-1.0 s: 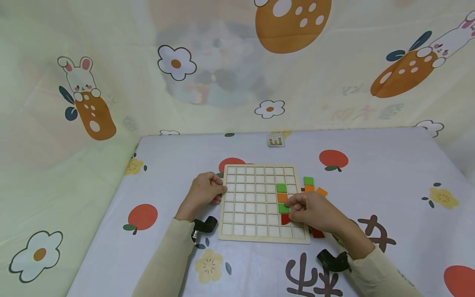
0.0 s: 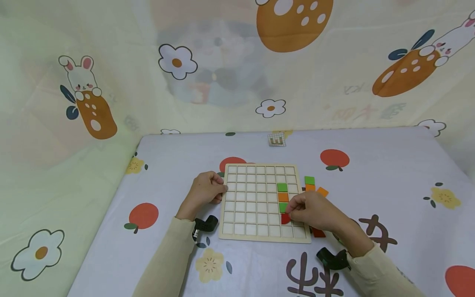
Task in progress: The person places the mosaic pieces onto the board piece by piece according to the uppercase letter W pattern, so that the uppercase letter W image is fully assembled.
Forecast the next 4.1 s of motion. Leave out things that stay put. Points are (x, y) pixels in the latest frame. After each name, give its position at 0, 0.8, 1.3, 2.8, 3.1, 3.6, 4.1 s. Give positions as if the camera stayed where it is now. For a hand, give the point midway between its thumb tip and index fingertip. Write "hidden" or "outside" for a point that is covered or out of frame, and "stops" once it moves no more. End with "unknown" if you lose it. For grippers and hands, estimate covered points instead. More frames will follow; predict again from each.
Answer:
right hand: (293, 214) (292, 214) (292, 214) (305, 193) (316, 181) stops

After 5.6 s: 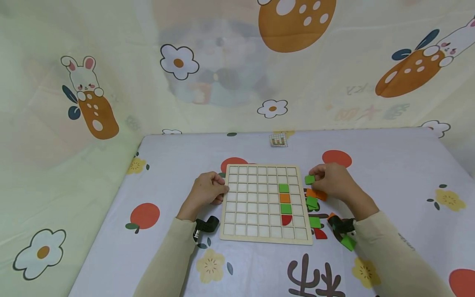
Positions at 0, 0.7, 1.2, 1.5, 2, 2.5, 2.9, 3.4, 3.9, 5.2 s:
green square tile: (310, 179) (306, 187) (296, 198) (292, 203) (284, 209) (279, 214) (277, 217) stops
right hand: (315, 181) (311, 188) (303, 199) (298, 204) (292, 210) (286, 216) (285, 218) stops

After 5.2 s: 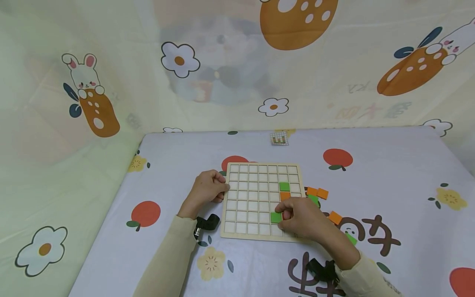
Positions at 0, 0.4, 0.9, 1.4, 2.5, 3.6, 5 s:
right hand: (284, 218) (284, 218) (284, 218) (290, 210) (317, 192) (327, 195) (330, 193)

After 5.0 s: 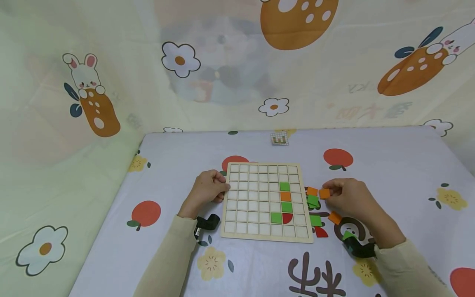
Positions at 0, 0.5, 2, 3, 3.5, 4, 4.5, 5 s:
orange square tile: (324, 194) (323, 193) (277, 196) (265, 194) stops
right hand: (330, 193) (329, 194) (284, 197) (273, 195) stops

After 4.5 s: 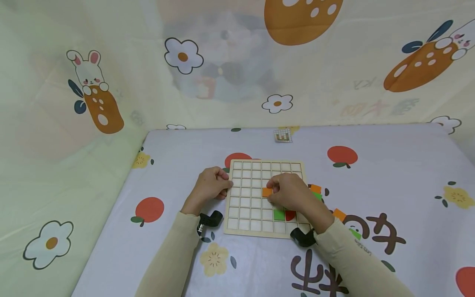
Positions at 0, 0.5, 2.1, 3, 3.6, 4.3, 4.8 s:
green square tile: (318, 196) (318, 196) (318, 196) (318, 196) (316, 198) (313, 198) (300, 197)
right hand: (275, 193) (275, 192) (308, 185) (319, 196) (321, 199) (316, 199) (305, 199)

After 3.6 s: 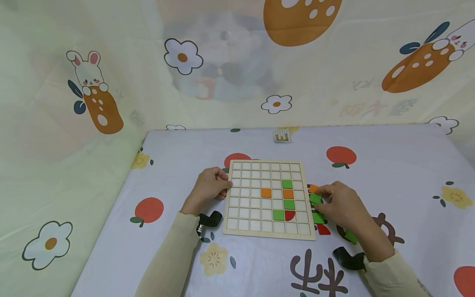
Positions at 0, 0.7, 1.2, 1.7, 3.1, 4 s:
green square tile: (315, 198) (312, 198) (300, 198) (287, 199) (268, 201) (267, 202)
right hand: (320, 199) (315, 199) (304, 199) (294, 199) (277, 202) (276, 202)

